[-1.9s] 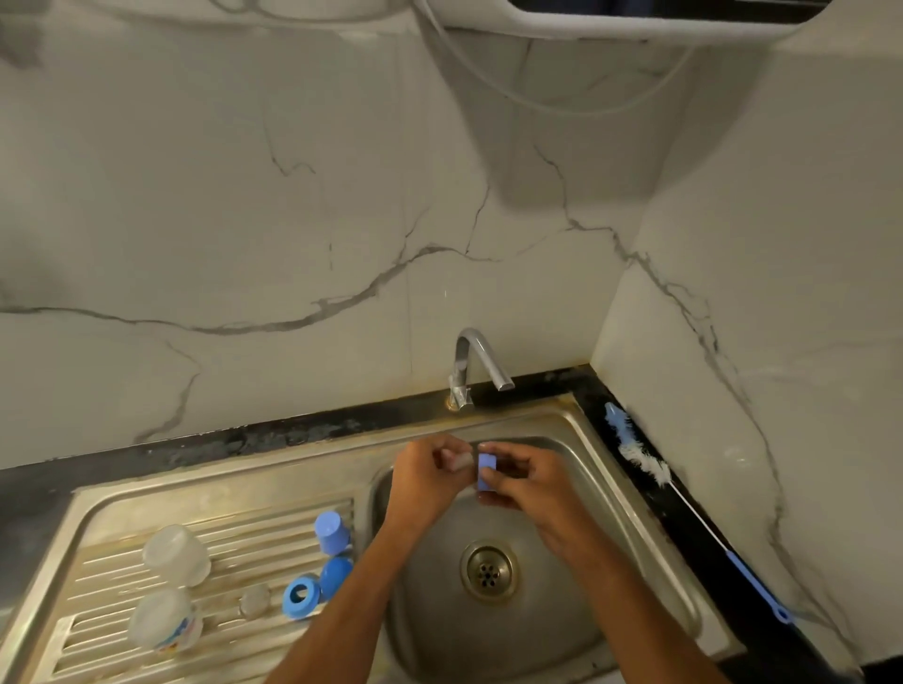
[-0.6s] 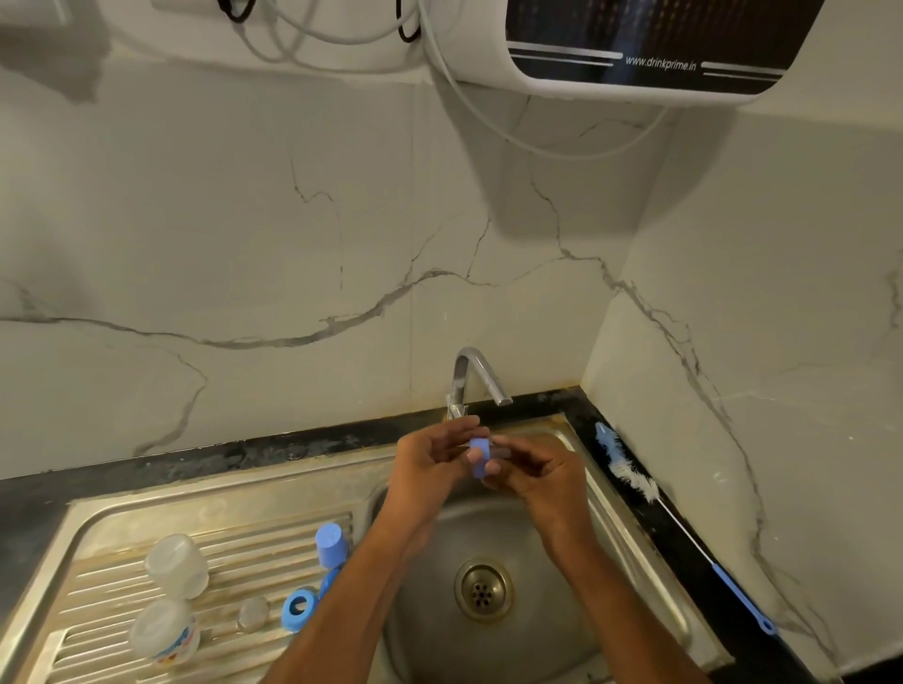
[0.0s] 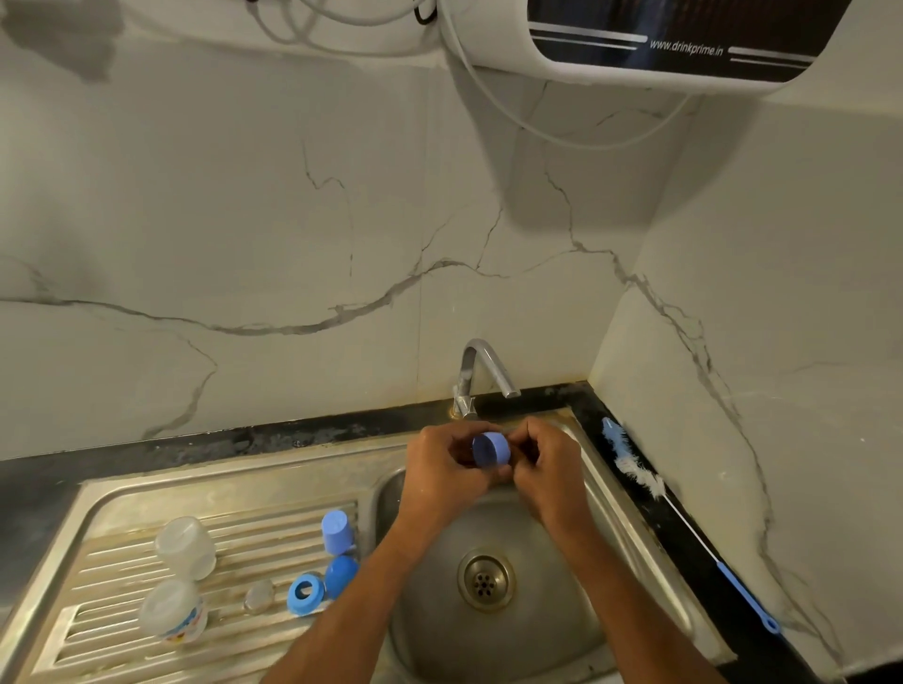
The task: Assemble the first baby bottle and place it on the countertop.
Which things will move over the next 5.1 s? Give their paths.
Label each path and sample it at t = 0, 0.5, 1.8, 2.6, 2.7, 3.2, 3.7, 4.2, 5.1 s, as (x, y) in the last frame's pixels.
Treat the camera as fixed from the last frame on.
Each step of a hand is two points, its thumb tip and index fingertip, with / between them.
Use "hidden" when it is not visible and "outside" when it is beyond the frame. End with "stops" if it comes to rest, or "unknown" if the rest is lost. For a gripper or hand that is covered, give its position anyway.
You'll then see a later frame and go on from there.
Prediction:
clear silicone nipple: hidden hidden (453, 469) (314, 494) (317, 491) (361, 486) (531, 469) (635, 490) (553, 465)
lavender-blue screw ring: (491, 448) (480, 445) (428, 469) (293, 491) (295, 489) (341, 480) (510, 456) (615, 479) (529, 463)
plain translucent baby bottle: (186, 547) (186, 547) (186, 547) hidden hidden hidden (425, 433) (484, 546) (481, 465)
left hand: (510, 460)/(498, 427) (487, 458)/(487, 437) (441, 457)/(437, 466) (206, 535)/(185, 522) (197, 543)/(180, 525) (223, 491)/(222, 467) (439, 442)/(428, 411) (490, 537)/(475, 513) (466, 463)/(471, 461)
right hand: (511, 455)/(506, 448) (502, 447)/(502, 433) (439, 486)/(439, 443) (283, 514)/(294, 469) (285, 511)/(297, 468) (329, 501)/(343, 460) (498, 473)/(510, 437) (602, 494)/(612, 465) (521, 485)/(528, 438)

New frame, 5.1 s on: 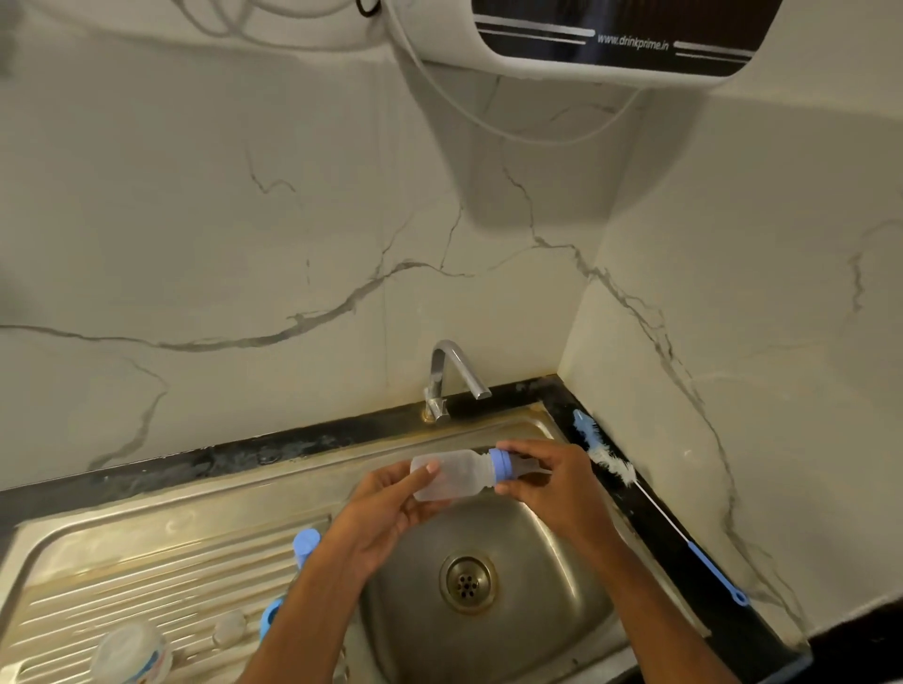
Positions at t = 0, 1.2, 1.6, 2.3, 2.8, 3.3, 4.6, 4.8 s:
clear silicone nipple: (525, 465) (478, 437) (472, 437) (469, 425) (465, 426) (457, 419) (443, 423) (407, 425)
lavender-blue screw ring: (501, 465) (465, 450) (459, 452) (460, 443) (458, 444) (449, 437) (433, 439) (398, 442)
plain translucent baby bottle: (451, 474) (452, 483) (446, 486) (449, 475) (444, 479) (438, 471) (413, 474) (368, 481)
left hand: (437, 472)/(442, 468) (480, 508)/(465, 465) (471, 509)/(451, 462) (474, 493)/(455, 454) (474, 492)/(457, 453) (466, 491)/(443, 452) (438, 482)/(432, 464) (413, 461)/(402, 448)
right hand: (495, 489)/(498, 441) (458, 462)/(466, 429) (460, 462)/(459, 427) (460, 460)/(462, 414) (436, 466)/(470, 433) (449, 452)/(457, 409) (412, 439)/(431, 422) (378, 448)/(395, 424)

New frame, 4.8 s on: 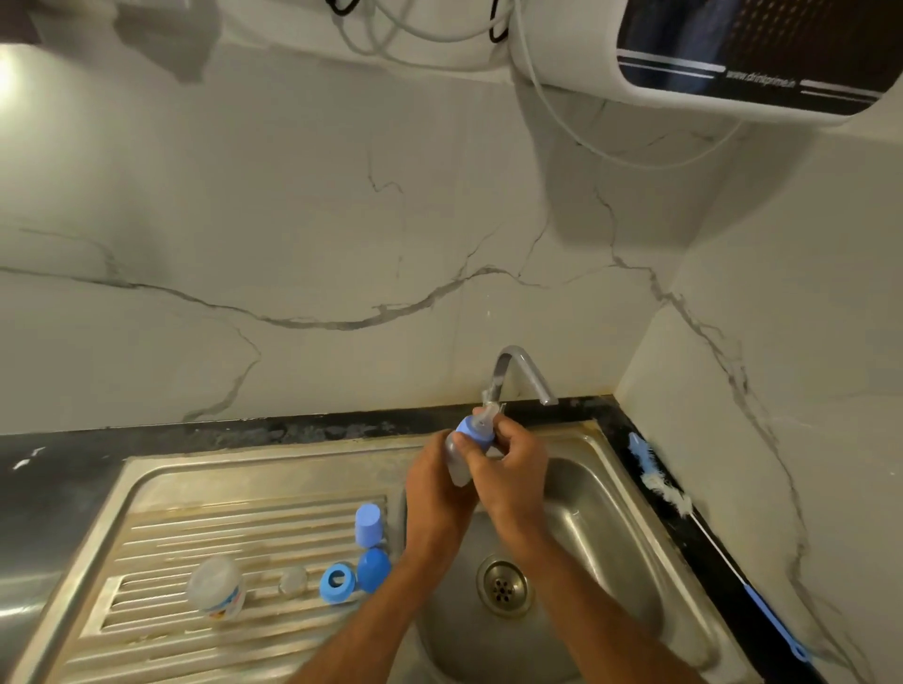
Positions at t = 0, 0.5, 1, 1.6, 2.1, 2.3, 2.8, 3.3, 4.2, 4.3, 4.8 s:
clear silicone nipple: (484, 417) (349, 431) (290, 444) (342, 436) (422, 437) (439, 437) hidden hidden hidden hidden hidden
lavender-blue screw ring: (474, 432) (344, 446) (285, 458) (338, 450) (416, 452) (432, 452) (437, 451) (445, 460) (435, 456) (433, 456) (427, 453)
plain translucent baby bottle: (459, 458) (340, 470) (280, 482) (334, 474) (412, 477) (425, 476) (433, 472) (440, 478) (430, 474) (428, 473) (422, 471)
tall lavender-blue bottle cap: (368, 525) (368, 525) (348, 520) (438, 463) (495, 452) (476, 406) (450, 429) (452, 429) (437, 430) (435, 426) (429, 427)
left hand: (485, 451)/(476, 438) (370, 480)/(348, 444) (313, 489)/(287, 455) (366, 482)/(338, 442) (437, 483)/(420, 450) (446, 480)/(436, 455) (452, 475)/(437, 449) (463, 485)/(447, 449) (451, 481)/(439, 455) (449, 485)/(435, 452) (441, 483)/(429, 449)
right hand: (455, 434)/(473, 415) (378, 465)/(384, 453) (357, 519)/(356, 516) (452, 467)/(450, 459) (496, 462)/(502, 435) (478, 422)/(479, 383) (453, 437)/(439, 394) (432, 433)/(462, 427) (438, 431)/(457, 421) (407, 416)/(464, 424) (434, 418)/(446, 415)

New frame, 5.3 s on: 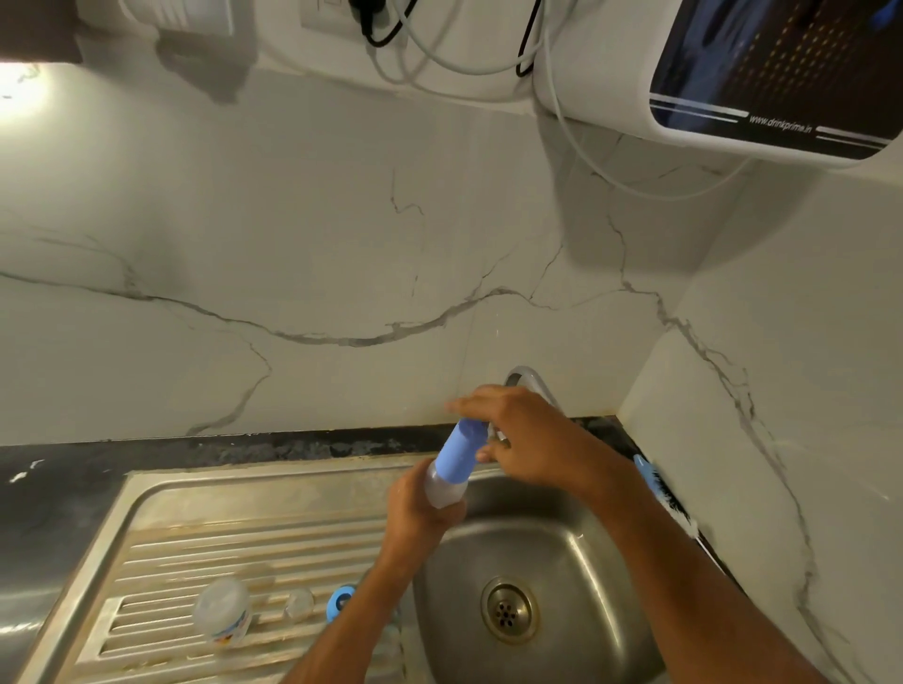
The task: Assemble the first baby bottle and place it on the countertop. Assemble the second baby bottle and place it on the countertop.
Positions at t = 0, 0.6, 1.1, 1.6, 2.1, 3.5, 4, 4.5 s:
lavender-blue screw ring: (450, 471) (429, 467) hidden hidden hidden hidden hidden hidden
plain translucent baby bottle: (443, 488) (425, 484) (352, 452) (302, 432) (295, 437) stops
tall lavender-blue bottle cap: (461, 446) (437, 444) (357, 405) (305, 400) (296, 406) stops
clear silicone nipple: (298, 605) (298, 605) (298, 605) (298, 605) hidden hidden hidden (356, 466)
bright blue screw ring: (340, 604) (340, 604) (340, 604) (340, 604) (340, 604) (340, 604) (327, 615) (403, 456)
left hand: (461, 504)/(449, 472) (448, 504)/(431, 474) (380, 462)/(361, 437) (294, 443)/(292, 413) (282, 442)/(286, 418) (311, 599)/(316, 584) (320, 612)/(316, 589) (361, 469)/(369, 457)
right hand: (468, 452)/(451, 415) (448, 448)/(430, 425) (334, 431)/(370, 423) (290, 438)/(305, 414) (283, 442)/(296, 419) (342, 608)/(340, 584) (348, 619)/(334, 606) (399, 484)/(395, 440)

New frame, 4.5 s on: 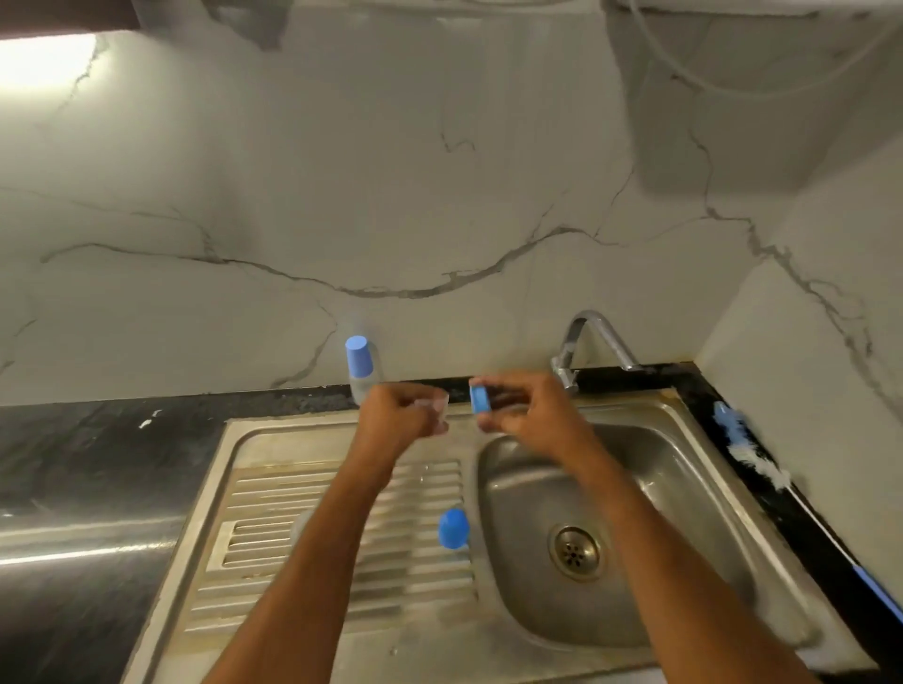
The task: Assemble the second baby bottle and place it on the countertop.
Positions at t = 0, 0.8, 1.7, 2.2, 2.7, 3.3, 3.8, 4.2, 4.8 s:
clear silicone nipple: (435, 409) (570, 441) (583, 428) hidden hidden (630, 414) (629, 418) (629, 421) (629, 411)
bright blue screw ring: (480, 399) (640, 459) (601, 423) (607, 413) (610, 423) (601, 421) (620, 430) (601, 421) (602, 419)
left hand: (439, 411)/(447, 400) (588, 456)/(582, 441) (611, 439)/(614, 423) (612, 411)/(601, 394) (636, 412)/(637, 405) (602, 385)/(614, 413) (637, 407)/(646, 416) (616, 386)/(623, 413) (622, 391)/(624, 427)
right hand: (478, 425)/(471, 384) (642, 477)/(642, 449) (609, 439)/(614, 405) (616, 429)/(627, 394) (635, 416)/(633, 413) (621, 425)/(619, 394) (644, 407)/(638, 409) (625, 423)/(621, 403) (622, 419)/(622, 390)

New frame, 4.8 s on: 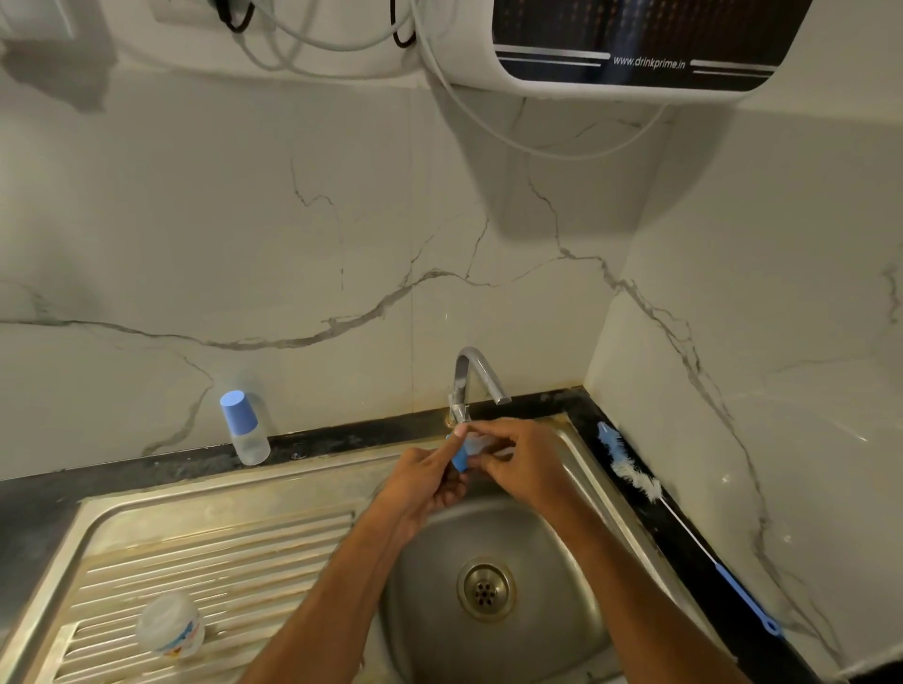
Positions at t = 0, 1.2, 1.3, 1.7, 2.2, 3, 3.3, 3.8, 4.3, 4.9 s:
clear silicone nipple: (478, 446) (320, 520) (295, 531) (275, 551) (389, 463) (544, 463) (516, 458) (505, 457) (500, 458) (496, 446)
bright blue screw ring: (460, 456) (298, 523) (273, 534) (254, 553) (369, 459) (524, 456) (497, 458) (486, 458) (480, 470) (477, 455)
baby bottle with colorful print: (171, 626) (171, 626) (181, 613) (224, 558) (281, 484) (451, 465) (448, 469) (447, 472) (450, 480) (460, 480)
left hand: (463, 428)/(474, 462) (271, 530)/(255, 529) (239, 560)/(218, 551) (184, 642)/(178, 604) (296, 475)/(281, 464) (449, 453)/(436, 459) (443, 464)/(441, 463) (448, 477)/(444, 461) (466, 508)/(454, 457) (481, 503)/(464, 456)
right hand: (470, 455)/(470, 426) (284, 549)/(292, 503) (258, 562)/(266, 514) (237, 583)/(249, 535) (354, 482)/(364, 440) (515, 474)/(524, 440) (497, 478)/(495, 436) (486, 479)/(480, 436) (465, 441)/(489, 475) (464, 463)/(482, 449)

